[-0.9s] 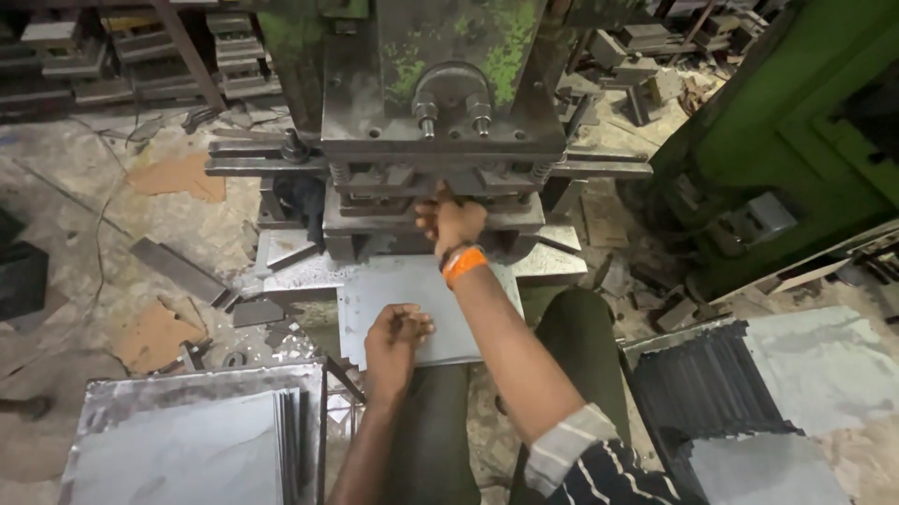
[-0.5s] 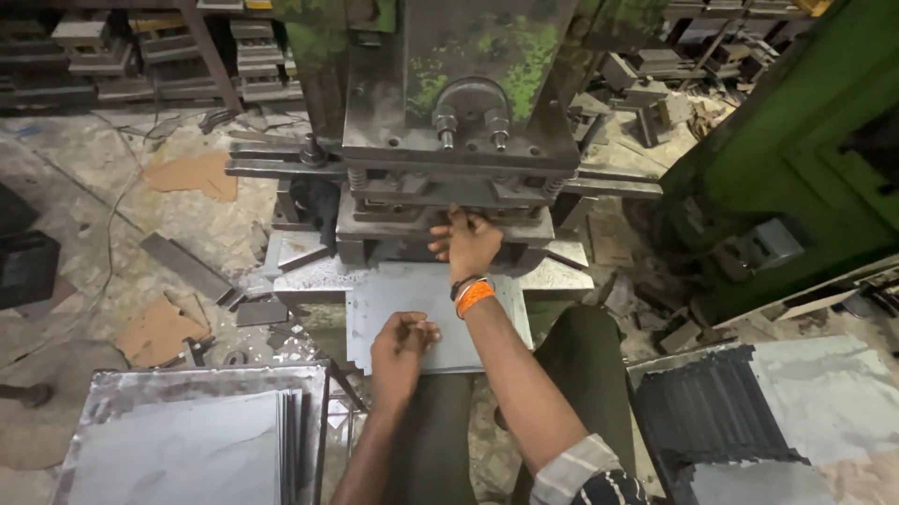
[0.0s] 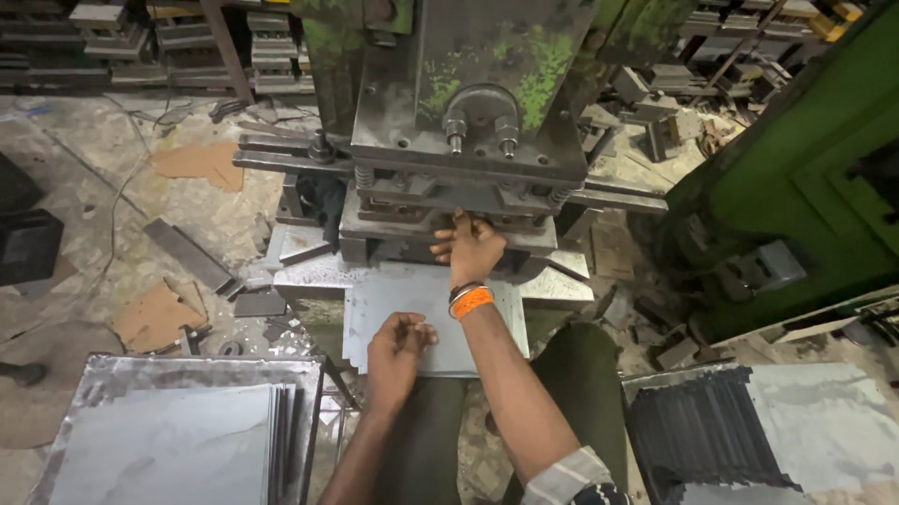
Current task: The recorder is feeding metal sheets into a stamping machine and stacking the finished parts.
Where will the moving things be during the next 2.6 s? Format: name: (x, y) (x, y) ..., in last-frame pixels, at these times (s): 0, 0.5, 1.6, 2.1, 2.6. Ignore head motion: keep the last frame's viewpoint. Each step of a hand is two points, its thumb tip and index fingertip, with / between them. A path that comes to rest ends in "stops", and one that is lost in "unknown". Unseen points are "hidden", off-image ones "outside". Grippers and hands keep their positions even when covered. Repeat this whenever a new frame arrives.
flat grey metal sheet: (166, 447) (166, 447) (155, 478) (278, 420) (459, 272)
left hand: (417, 326)/(428, 322) (416, 327)/(427, 322) (151, 412)/(97, 407) (209, 416)/(158, 415) (391, 291)/(399, 282)
right hand: (459, 215)/(454, 226) (461, 216)/(455, 226) (361, 406)/(359, 403) (355, 411)/(344, 394) (478, 322)/(472, 325)

